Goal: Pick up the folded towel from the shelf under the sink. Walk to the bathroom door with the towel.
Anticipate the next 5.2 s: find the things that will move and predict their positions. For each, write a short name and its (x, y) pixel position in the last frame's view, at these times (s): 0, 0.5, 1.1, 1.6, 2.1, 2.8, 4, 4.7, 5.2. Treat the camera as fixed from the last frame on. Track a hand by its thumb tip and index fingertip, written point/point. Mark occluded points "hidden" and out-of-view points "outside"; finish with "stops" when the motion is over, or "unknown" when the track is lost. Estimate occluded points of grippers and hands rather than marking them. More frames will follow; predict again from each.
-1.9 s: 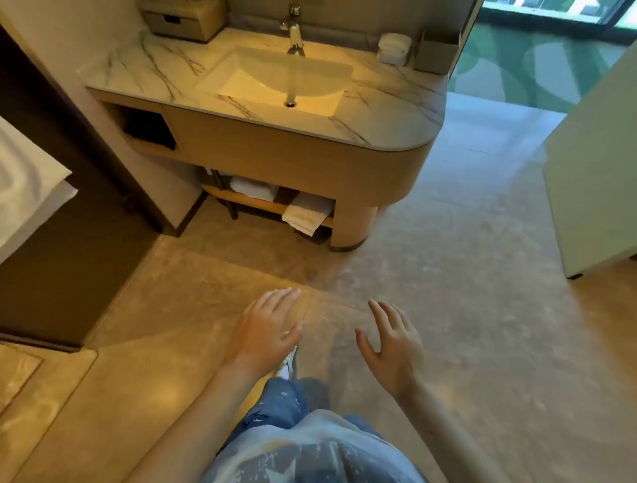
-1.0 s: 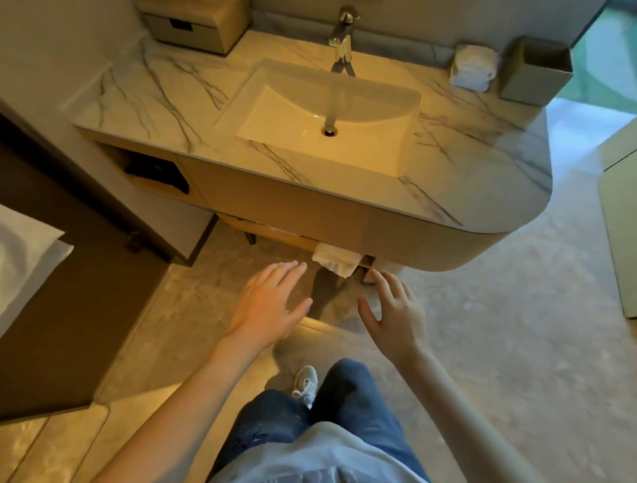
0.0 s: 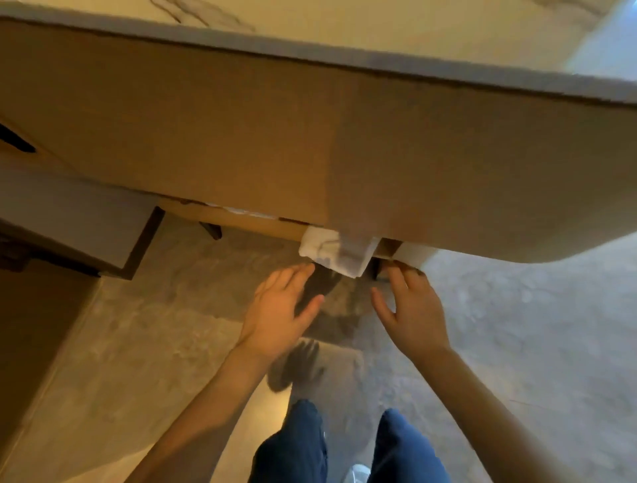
white towel: (338, 250) (338, 250) (343, 241) (334, 301) hidden hidden hidden hidden hidden
left hand: (320, 295)/(310, 268) (318, 261)/(314, 244) (317, 242)/(310, 228) (307, 311)/(301, 283) outside/(155, 405) unknown
right hand: (374, 288)/(381, 269) (353, 264)/(360, 248) (352, 254)/(368, 239) (355, 321)/(365, 295) outside/(537, 398) unknown

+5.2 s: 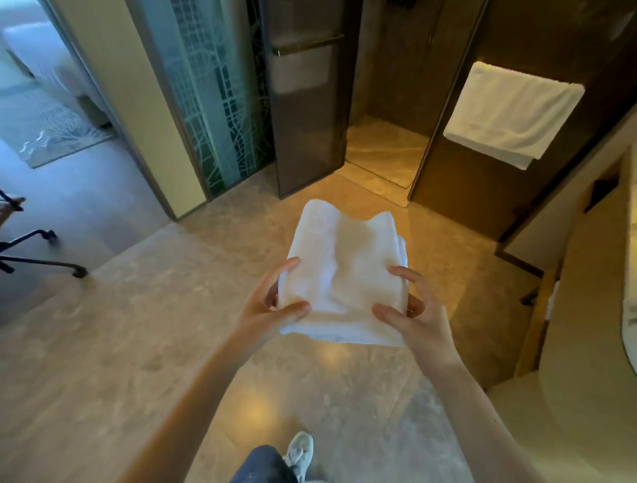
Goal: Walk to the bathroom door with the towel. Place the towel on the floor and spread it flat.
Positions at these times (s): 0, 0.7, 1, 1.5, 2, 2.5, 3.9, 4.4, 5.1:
white towel: (344, 275) (234, 237) (179, 182) (202, 118) (241, 85) (278, 64) (371, 149) (364, 203) (364, 205)
left hand: (308, 306)/(300, 264) (206, 264)/(194, 228) (153, 202)/(147, 171) (183, 135)/(180, 111) (223, 100)/(224, 81) (260, 71)/(268, 63) (359, 153)/(364, 145) (355, 206)/(357, 199) (363, 203)/(367, 199)
right hand: (373, 310)/(388, 270) (263, 267)/(273, 230) (206, 211)/(215, 180) (221, 140)/(229, 116) (252, 105)/(261, 87) (282, 81)/(294, 68) (373, 158)/(380, 153) (366, 212)/(371, 207) (366, 205)/(371, 201)

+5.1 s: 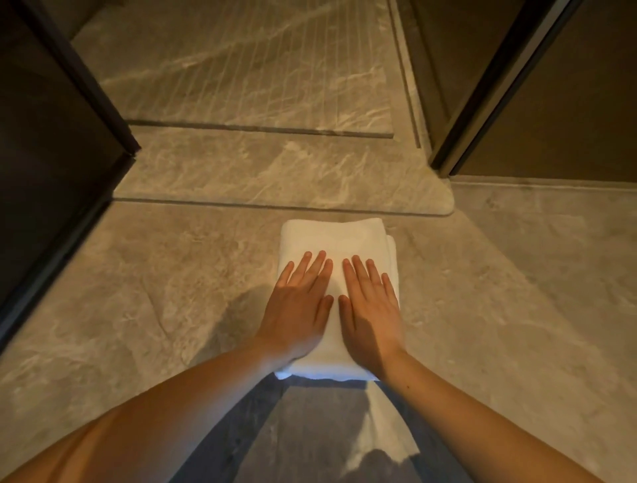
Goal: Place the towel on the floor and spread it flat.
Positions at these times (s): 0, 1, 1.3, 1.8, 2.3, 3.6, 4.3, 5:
white towel: (336, 297) (347, 317) (346, 318) (344, 318) (325, 325) (278, 315) (238, 339) (186, 335)
left hand: (328, 293)/(327, 259) (382, 310)/(404, 293) (377, 298)/(413, 295) (388, 311)/(398, 294) (332, 268)/(345, 261) (257, 348)/(243, 302) (204, 386)/(200, 342) (74, 433)/(86, 389)
right hand: (346, 294)/(349, 261) (420, 337)/(419, 309) (395, 351)/(392, 345) (385, 358)/(399, 327) (339, 340)/(344, 298) (299, 306)/(301, 266) (231, 335)/(239, 287) (175, 338)/(182, 291)

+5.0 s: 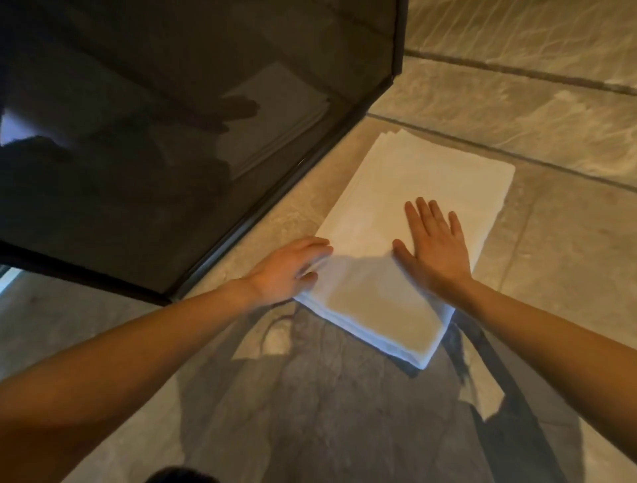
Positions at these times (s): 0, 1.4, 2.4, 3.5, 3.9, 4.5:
white towel: (403, 244) (398, 247) (403, 254) (458, 276) (455, 273) (451, 269)
left hand: (317, 274)/(329, 248) (316, 269)/(344, 251) (386, 273)/(426, 249) (505, 281)/(524, 254) (476, 286)/(495, 261) (491, 301)/(511, 276)
right hand: (398, 241)/(411, 206) (401, 213)/(406, 188) (463, 215)/(447, 152) (584, 281)/(604, 245) (564, 311)/(606, 277) (549, 348)/(600, 320)

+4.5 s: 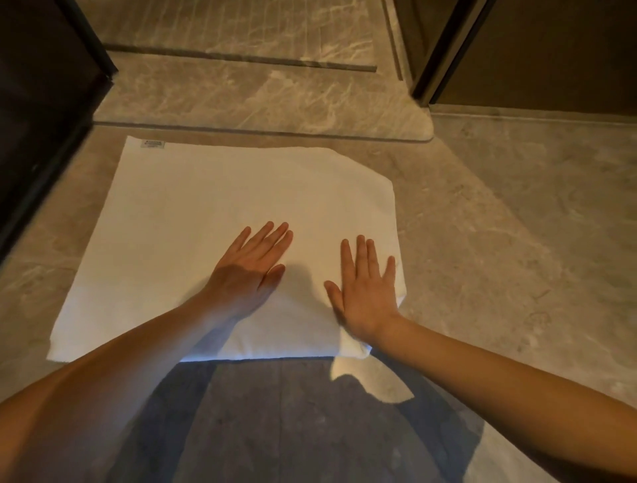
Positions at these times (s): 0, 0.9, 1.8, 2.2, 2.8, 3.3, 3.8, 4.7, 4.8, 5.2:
white towel: (237, 251) (234, 250) (235, 280) (239, 279) (234, 277) (241, 275) (266, 285) (183, 279) (185, 278) (204, 270)
left hand: (278, 263)/(287, 234) (277, 263)/(286, 231) (270, 292)/(280, 260) (285, 253)/(294, 226) (285, 248)/(296, 219) (254, 241)/(267, 215) (233, 232)/(240, 201) (118, 294)/(91, 262) (122, 290)/(97, 257) (127, 296)/(116, 256)
right hand: (329, 278)/(350, 240) (360, 295)/(382, 258) (345, 189)/(356, 189) (350, 199)/(344, 189) (366, 182)/(364, 161) (328, 221)/(331, 192) (273, 228)/(279, 202) (179, 271)/(148, 238) (180, 266)/(148, 234) (198, 261)/(169, 229)

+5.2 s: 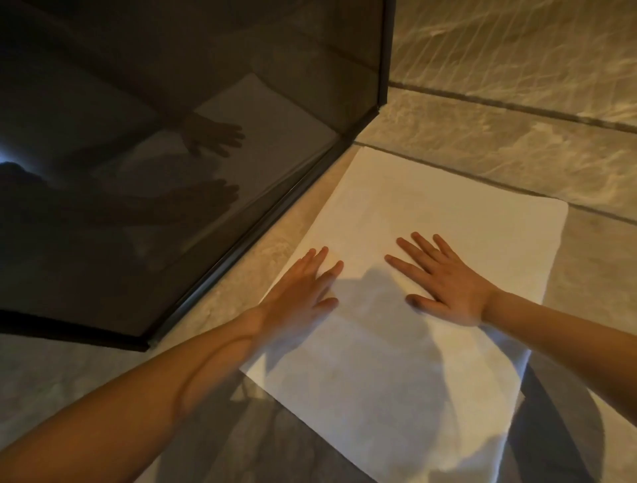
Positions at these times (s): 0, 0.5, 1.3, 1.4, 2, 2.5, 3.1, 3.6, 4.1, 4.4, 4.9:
white towel: (408, 304) (402, 308) (400, 323) (396, 323) (394, 326) (396, 328) (452, 343) (524, 366) (543, 365) (517, 354) (518, 352)
left hand: (338, 296)/(339, 258) (314, 284)/(314, 255) (318, 292)/(342, 261) (335, 301)/(363, 268) (368, 318)/(405, 285) (410, 327)/(462, 305) (597, 405)/outside outside outside outside (556, 295)/(552, 260)
right hand: (406, 294)/(391, 253) (407, 293)/(392, 254) (378, 222)/(371, 199) (358, 209)/(353, 195) (445, 238)/(414, 234) (505, 256)/(474, 258) outside outside outside outside (596, 304)/(612, 272)

